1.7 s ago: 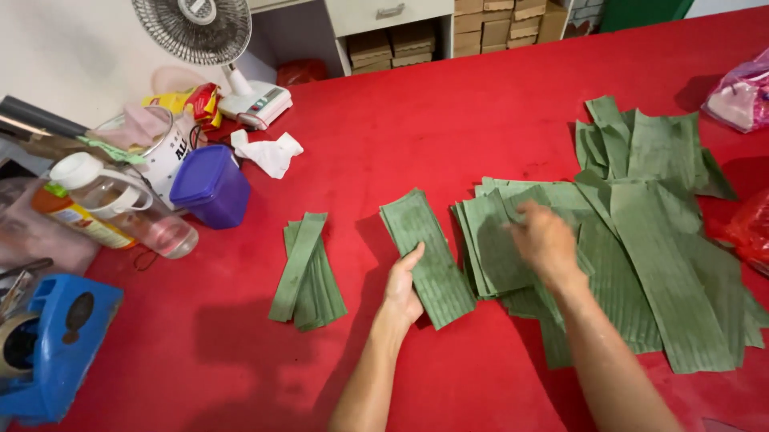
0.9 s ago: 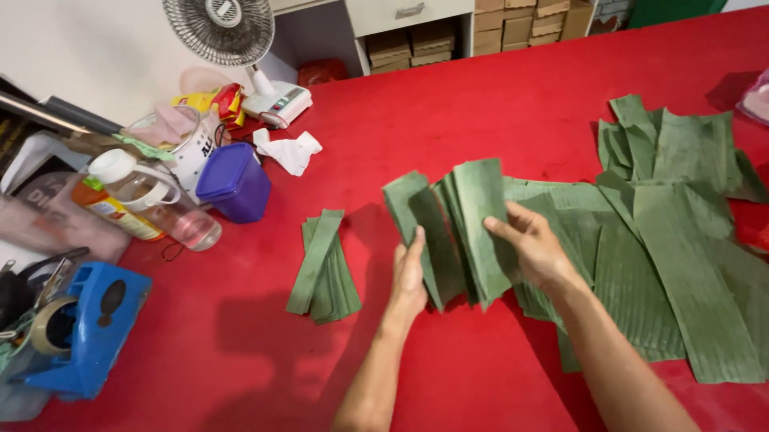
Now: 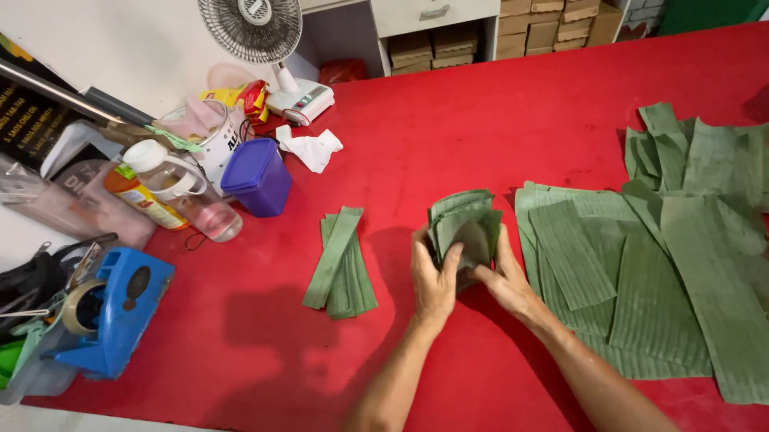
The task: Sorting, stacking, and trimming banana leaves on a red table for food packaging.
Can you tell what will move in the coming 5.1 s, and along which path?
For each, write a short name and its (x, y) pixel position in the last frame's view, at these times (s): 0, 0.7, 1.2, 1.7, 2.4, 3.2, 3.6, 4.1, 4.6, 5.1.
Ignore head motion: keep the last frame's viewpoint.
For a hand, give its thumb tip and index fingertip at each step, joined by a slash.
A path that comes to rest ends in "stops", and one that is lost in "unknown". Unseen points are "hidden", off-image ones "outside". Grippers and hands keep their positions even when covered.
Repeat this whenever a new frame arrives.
stack of cut banana leaf pieces: (464, 234) (476, 242) (490, 242) (483, 269) (479, 279) (543, 242) (534, 268) (529, 275) (530, 280) (525, 258)
left hand: (457, 245)/(432, 226) (460, 255)/(436, 237) (453, 259)/(455, 246) (445, 278)/(445, 265) (461, 277)/(455, 262) (527, 275)/(523, 233) (510, 283)/(514, 275) (514, 292)/(518, 290) (516, 295)/(471, 305) (512, 280)/(515, 268)
right hand: (473, 273)/(486, 216) (476, 260)/(474, 238) (519, 216)/(522, 190) (525, 244)/(522, 243) (461, 234)/(469, 239) (567, 164)/(568, 171) (574, 222)/(562, 212) (564, 234)/(574, 228) (561, 233)/(565, 230) (546, 266)/(538, 249)

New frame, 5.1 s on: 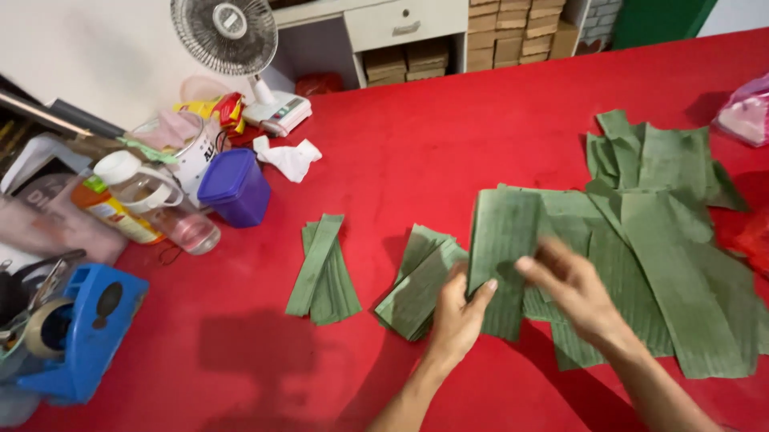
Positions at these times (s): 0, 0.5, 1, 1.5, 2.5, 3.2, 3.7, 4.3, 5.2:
stack of cut banana leaf pieces: (502, 258) (517, 269) (516, 269) (459, 235) (462, 254) (471, 269) (525, 322) (658, 334) (668, 336)
small bunch of cut banana leaf pieces: (418, 283) (435, 283) (435, 285) hidden hidden hidden hidden hidden hidden
green-handled scissors: hidden hidden hidden hidden hidden hidden outside outside (737, 368)
left hand: (491, 280)/(493, 268) (436, 286)/(405, 259) (438, 279)/(406, 245) (451, 243)/(440, 235) (463, 245)/(466, 239) (474, 239)/(467, 253) (527, 282)/(531, 278) (662, 286)/(662, 289) (677, 289)/(621, 287)
right hand: (522, 265)/(514, 249) (533, 277)/(540, 271) (533, 278)/(539, 272) (497, 247)/(493, 235) (448, 279)/(458, 273) (465, 292)/(488, 301) outside outside (744, 399)/(704, 358)

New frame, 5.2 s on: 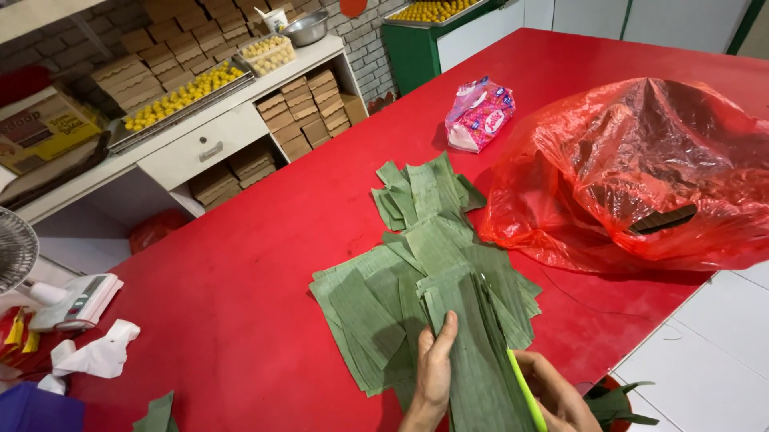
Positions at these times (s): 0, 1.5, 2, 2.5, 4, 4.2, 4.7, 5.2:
stack of cut banana leaf pieces: (473, 350) (486, 355) (482, 360) (452, 384) (476, 393) (489, 401) (507, 398) (477, 423)
green-handled scissors: (512, 358) (552, 350) (589, 342) (586, 359) (583, 362) (578, 364) (585, 365) (589, 323)
left hand: (450, 315)/(435, 321) (467, 318)/(471, 322) (480, 321)/(484, 338) (469, 345)/(477, 349) (496, 354)/(507, 350) (510, 367)/(509, 374) (525, 368)/(532, 367) (485, 385)/(497, 390)
right hand: (519, 387)/(496, 358) (523, 394)/(508, 369) (557, 389)/(542, 369) (603, 405)/(569, 381) (602, 400)/(586, 385) (603, 404)/(578, 385) (607, 405)/(592, 396) (623, 348)/(624, 319)

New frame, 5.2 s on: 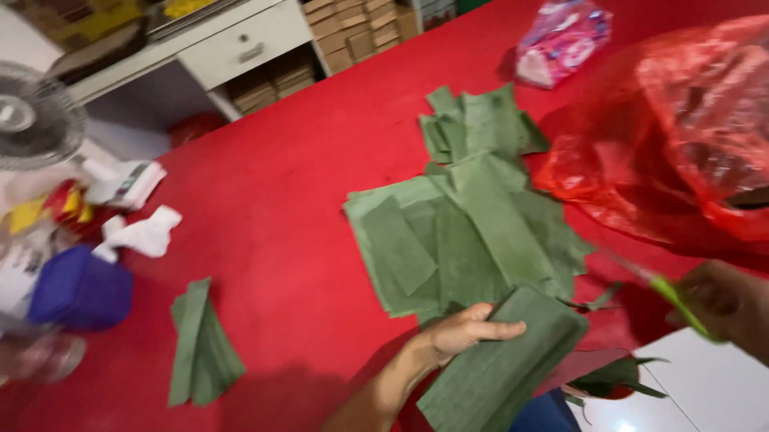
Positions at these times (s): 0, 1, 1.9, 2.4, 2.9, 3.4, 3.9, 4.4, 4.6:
stack of cut banana leaf pieces: (505, 360) (289, 302) (337, 285) (336, 281) (342, 278) (337, 270) (463, 292) (478, 285) (484, 290)
green-handled scissors: (663, 288) (456, 303) (456, 303) (456, 303) (456, 303) (456, 303) (651, 255) (665, 239) (632, 300)
left hand: (522, 328)/(531, 335) (271, 271)/(270, 265) (322, 291)/(321, 284) (344, 298)/(288, 267) (357, 283)/(345, 266) (351, 267)/(347, 257) (463, 284)/(471, 277) (484, 275)/(493, 271) (495, 280)/(503, 274)
right hand: (669, 321)/(680, 293) (413, 265)/(430, 209) (384, 303)/(362, 261) (378, 300)/(396, 307) (364, 303)/(359, 290) (387, 299)/(380, 268) (685, 284)/(671, 250) (695, 278)/(672, 242) (642, 349)/(615, 298)

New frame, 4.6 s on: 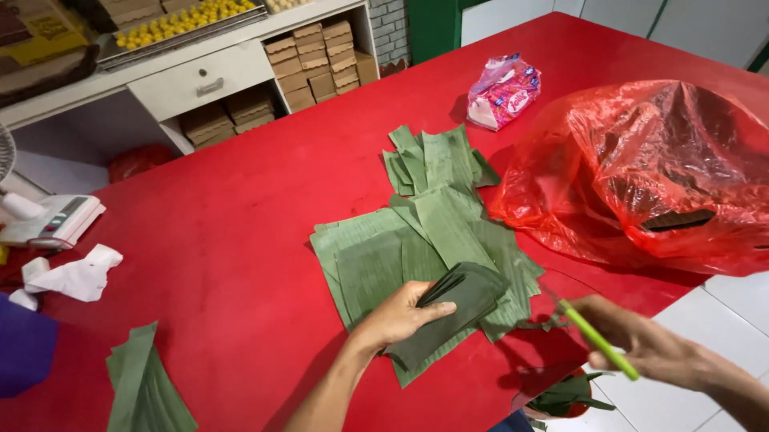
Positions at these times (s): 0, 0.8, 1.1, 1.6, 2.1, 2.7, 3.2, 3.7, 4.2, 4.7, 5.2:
stack of cut banana leaf pieces: (447, 314) (459, 327) (475, 336) (497, 346) (517, 357) (274, 327) (261, 327) stops
green-handled scissors: (572, 314) (558, 322) (575, 328) (591, 335) (601, 344) (588, 275) (637, 289) (637, 289) hidden hidden hidden
long banana leaf strip: (457, 236) (457, 236) (457, 236) (457, 236) (457, 236) (457, 236) (485, 234) (510, 228) (517, 245) stops
dark banana leaf sheet: (370, 270) (370, 270) (370, 270) (370, 270) (370, 270) (370, 270) (370, 270) (370, 270) (370, 270) (381, 273) (390, 259)
left hand: (456, 305)/(463, 299) (470, 318)/(476, 314) (488, 327)/(493, 319) (510, 339)/(517, 339) (532, 351)/(537, 350) (276, 302)/(274, 303) (353, 292)/(341, 280) (426, 279)/(417, 277) (329, 290)/(321, 284) (307, 313)/(251, 305) (295, 315)/(265, 297)
right hand: (584, 361)/(559, 317) (570, 358)/(551, 339) (586, 367)/(566, 346) (598, 373)/(582, 352) (604, 379)/(586, 358) (587, 277)/(587, 263) (503, 240)/(515, 231) (479, 251)/(476, 229) (444, 248)/(440, 233) (372, 325)/(377, 291) (411, 262)/(412, 240)

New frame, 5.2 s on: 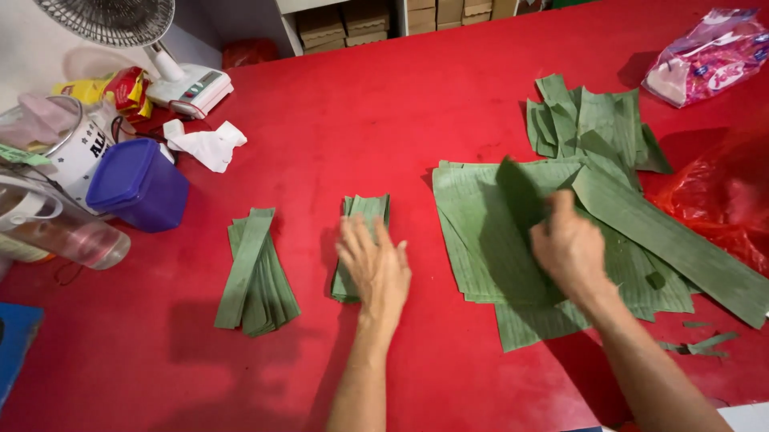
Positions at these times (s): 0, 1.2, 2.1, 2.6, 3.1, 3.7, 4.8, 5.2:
large pale banana leaf sheet: (475, 198) (472, 214) (489, 219) (579, 131) (506, 203) (519, 258) stops
dark banana leaf sheet: (529, 222) (548, 224) (554, 223) (508, 260) hidden hidden hidden hidden
single trimmed banana leaf piece: hidden hidden hidden hidden hidden hidden (402, 223) (430, 257)
left hand: (402, 247)/(378, 221) (457, 193)/(441, 182) (473, 181)/(461, 172) (455, 79)/(460, 45) (373, 166)/(364, 196) (361, 241)/(337, 227) (375, 223)/(376, 222) (410, 255)/(404, 252)
right hand: (540, 232)/(549, 208) (528, 239)/(523, 216) (531, 252)/(519, 207) (543, 215)/(555, 174) (584, 205)/(590, 194) (517, 228)/(526, 197) (434, 225)/(429, 215) (429, 248)/(432, 227)

